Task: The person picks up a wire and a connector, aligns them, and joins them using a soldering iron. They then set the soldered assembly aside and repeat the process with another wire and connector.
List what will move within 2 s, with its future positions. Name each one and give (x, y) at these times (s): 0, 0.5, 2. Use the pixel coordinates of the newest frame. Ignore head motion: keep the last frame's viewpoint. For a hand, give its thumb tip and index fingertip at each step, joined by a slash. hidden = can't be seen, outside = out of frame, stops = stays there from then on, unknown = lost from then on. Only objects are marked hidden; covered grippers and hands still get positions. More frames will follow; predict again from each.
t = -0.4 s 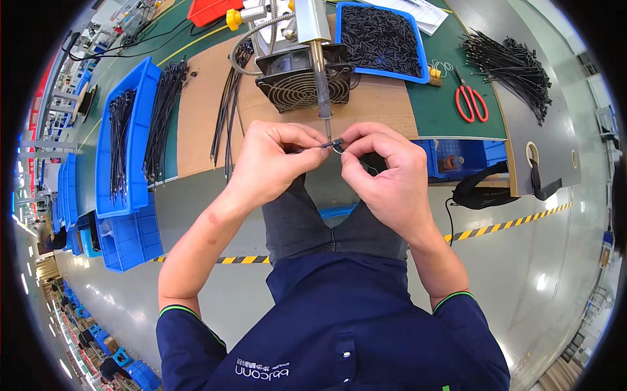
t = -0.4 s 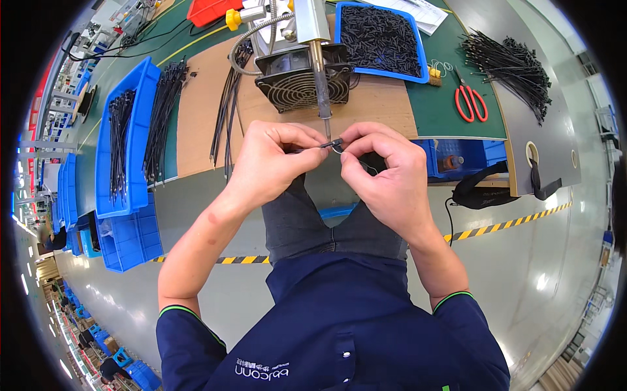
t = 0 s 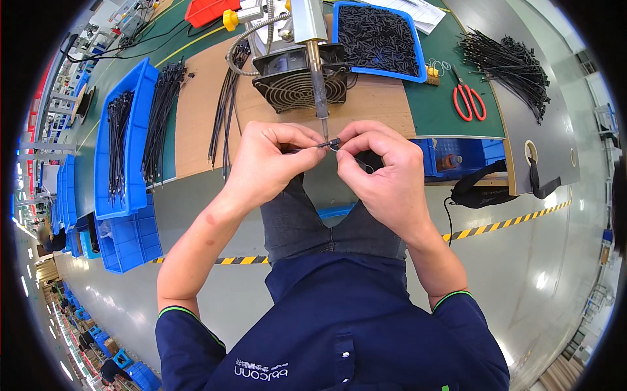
black wire: (319, 146) (320, 145) (319, 172)
small black connector: (334, 143) (335, 143) (333, 171)
thin silver solder wire: (367, 166) (367, 165) (374, 192)
left hand: (317, 156)/(319, 153) (316, 156)/(319, 153) (317, 182)/(321, 177)
right hand: (343, 155)/(348, 154) (342, 154)/(348, 153) (355, 165)/(353, 156)

